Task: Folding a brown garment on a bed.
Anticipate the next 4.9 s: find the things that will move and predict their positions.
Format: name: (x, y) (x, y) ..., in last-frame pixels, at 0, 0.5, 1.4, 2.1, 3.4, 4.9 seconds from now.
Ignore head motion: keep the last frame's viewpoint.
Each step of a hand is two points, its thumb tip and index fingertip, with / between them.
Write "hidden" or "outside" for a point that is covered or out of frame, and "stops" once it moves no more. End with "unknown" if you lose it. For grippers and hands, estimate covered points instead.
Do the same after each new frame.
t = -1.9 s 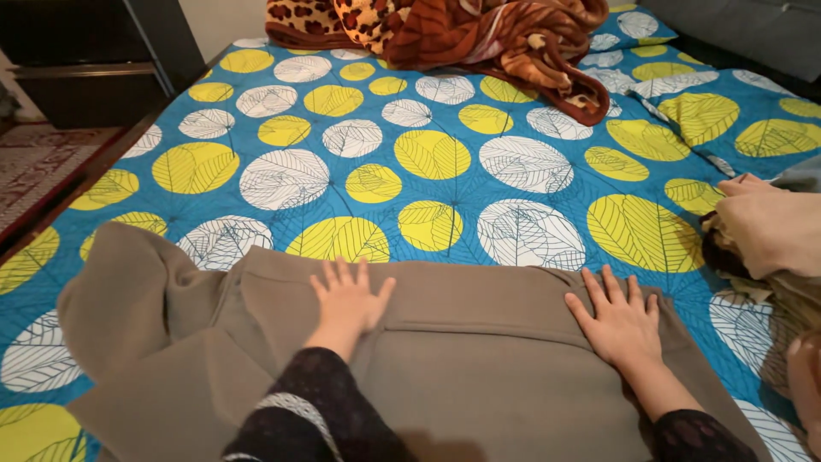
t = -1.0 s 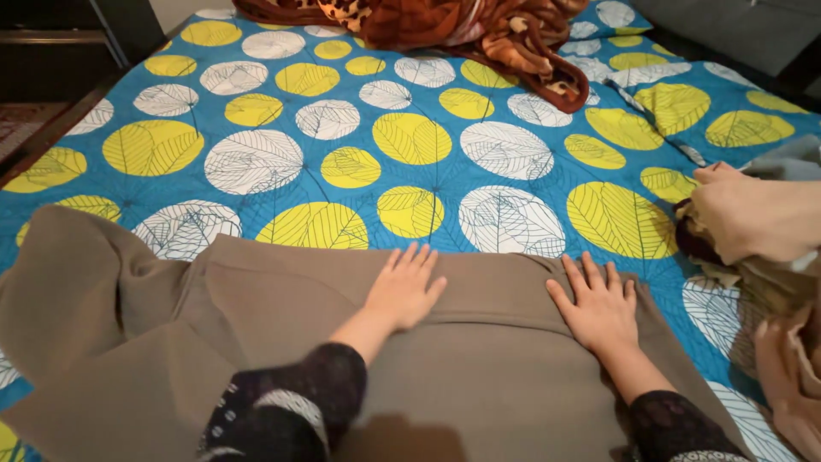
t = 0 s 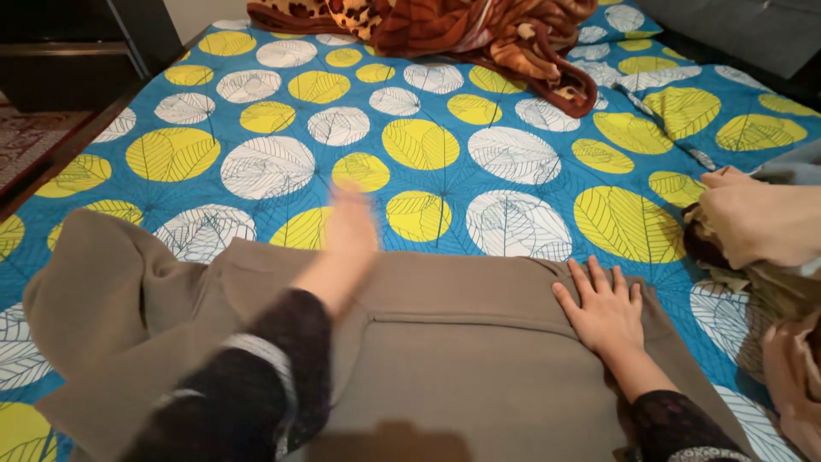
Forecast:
brown hoodie: (378, 353) (378, 353) (378, 353) (378, 353) (378, 353) (353, 376)
left hand: (359, 206)/(367, 190) (416, 268)/(405, 239) (374, 272)/(364, 246) (370, 279)/(359, 250) (333, 272)/(293, 254) (242, 285)/(258, 278)
right hand: (557, 289)/(574, 258) (554, 287)/(570, 255) (556, 293)/(571, 259) (424, 267)/(440, 240) (627, 321)/(628, 284) (436, 299)/(423, 288)

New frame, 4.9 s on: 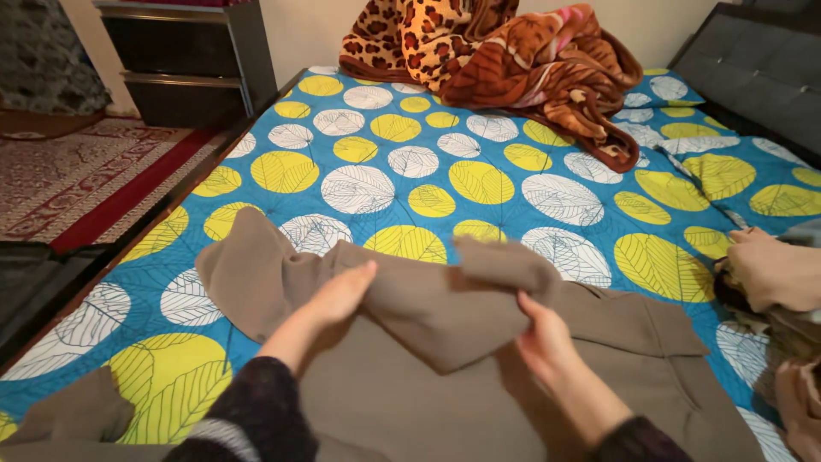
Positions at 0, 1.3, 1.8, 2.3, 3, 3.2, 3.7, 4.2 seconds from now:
brown hoodie: (430, 359) (447, 350) (438, 340) (436, 333) (451, 325) (449, 328) (444, 335) (439, 335)
left hand: (368, 270)/(372, 268) (378, 273)/(371, 260) (359, 258)/(343, 253) (431, 272)/(422, 271) (505, 316)/(493, 294) (446, 294)/(431, 271) (378, 272)/(360, 254) (380, 270)/(362, 251)
right hand: (515, 297)/(501, 290) (643, 381)/(644, 353) (679, 354)/(668, 345) (669, 339)/(670, 332) (514, 319)/(522, 293) (568, 321)/(579, 293) (623, 329)/(631, 315) (670, 327)/(677, 334)

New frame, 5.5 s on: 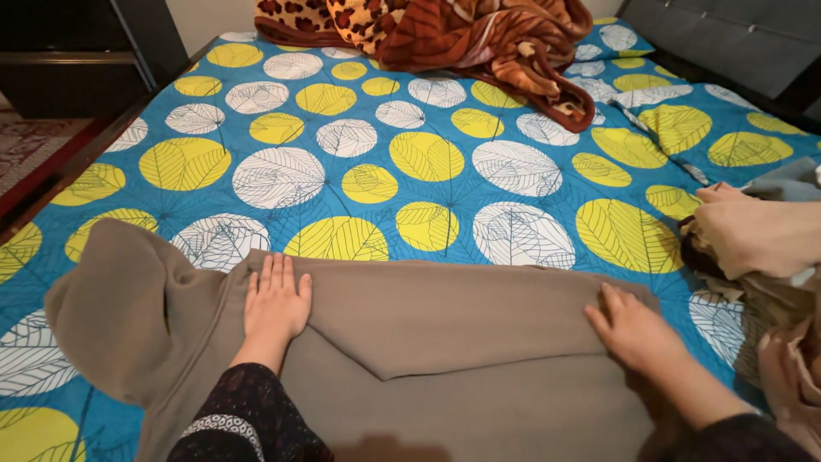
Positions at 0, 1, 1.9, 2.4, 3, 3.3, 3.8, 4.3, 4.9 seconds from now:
left hand: (308, 276)/(286, 254) (476, 292)/(457, 272) (332, 270)/(290, 253) (329, 270)/(291, 251) (422, 299)/(398, 273) (421, 302)/(394, 274) (435, 308)/(423, 283) stops
right hand: (594, 307)/(607, 289) (541, 319)/(546, 277) (529, 301)/(537, 279) (328, 348)/(348, 302) outside/(356, 409) (434, 316)/(441, 313) (453, 326)/(452, 291) (554, 312)/(561, 282) (573, 320)/(566, 287)

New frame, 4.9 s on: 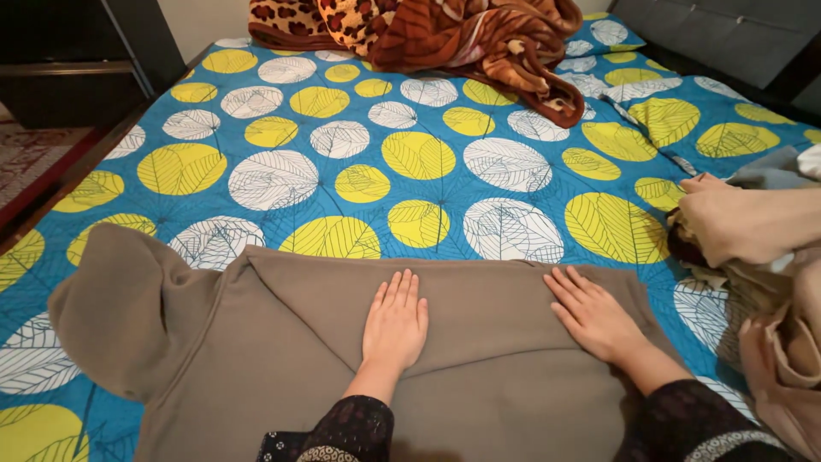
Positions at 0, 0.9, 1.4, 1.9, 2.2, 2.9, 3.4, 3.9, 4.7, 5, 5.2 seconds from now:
left hand: (423, 302)/(412, 276) (422, 301)/(411, 274) (425, 301)/(414, 273) (351, 273)/(322, 253) (307, 261)/(270, 247) (305, 264)/(274, 251) (523, 269)/(512, 262) (607, 294)/(597, 278) (580, 304)/(565, 273) (533, 291)/(506, 262) (474, 291)/(447, 265)
right hand: (556, 309)/(548, 277) (499, 321)/(510, 280) (569, 299)/(589, 266) (567, 301)/(588, 267) (568, 299)/(588, 266) (566, 299)/(587, 266) (568, 304)/(592, 268) (583, 324)/(611, 286) (593, 293)/(598, 269) (584, 291)/(600, 266) (584, 292)/(600, 267)

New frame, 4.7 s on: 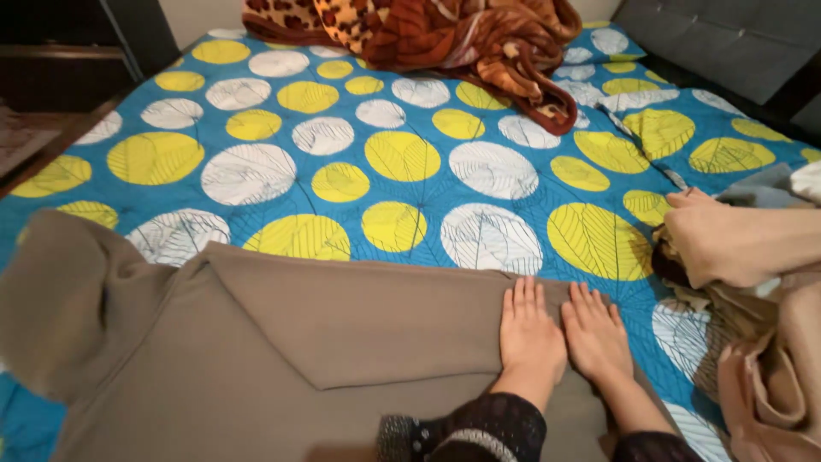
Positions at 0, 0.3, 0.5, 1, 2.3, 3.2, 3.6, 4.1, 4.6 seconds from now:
left hand: (552, 320)/(538, 286) (499, 305)/(474, 272) (439, 301)/(414, 273) (286, 279)/(262, 256) (368, 311)/(341, 280) (323, 313)/(294, 283) (324, 315)/(295, 286) (260, 281)/(235, 258) (215, 252)/(215, 246)
right hand: (567, 308)/(575, 283) (557, 307)/(576, 281) (557, 308)/(576, 281) (557, 311)/(575, 283) (561, 311)/(579, 283) (362, 347)/(368, 306) (516, 325)/(517, 290) (556, 326)/(563, 292) (554, 325)/(562, 292)

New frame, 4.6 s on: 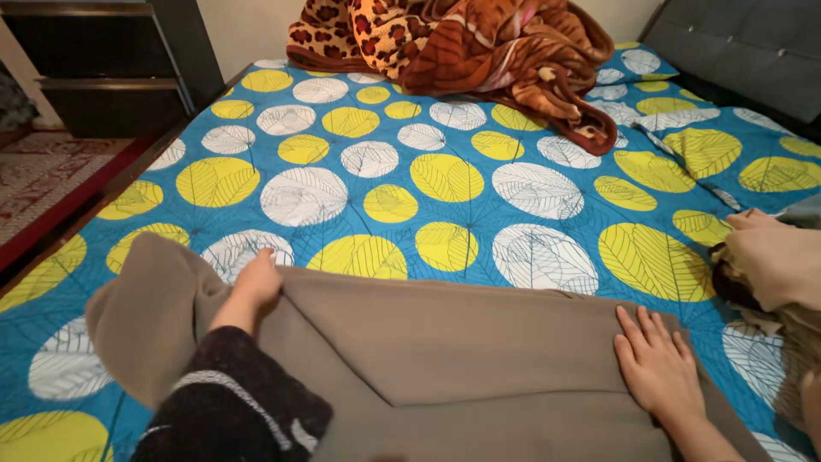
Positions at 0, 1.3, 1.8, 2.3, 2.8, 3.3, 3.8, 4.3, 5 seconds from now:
brown hoodie: (404, 367) (405, 386) stops
left hand: (281, 268)/(279, 262) (388, 282)/(377, 268) (320, 298)/(291, 277) (402, 305)/(396, 300) (417, 336)/(391, 307) (417, 336)/(391, 307) (416, 338)/(392, 308) (416, 337)/(391, 308) (423, 340)/(396, 310)
right hand: (623, 344)/(629, 310) (626, 347)/(631, 313) (622, 346)/(645, 313) (554, 330)/(563, 309) (585, 344)/(599, 316) (609, 348)/(621, 317) (608, 348)/(621, 318) (604, 382)/(623, 338) (792, 420)/(786, 395)

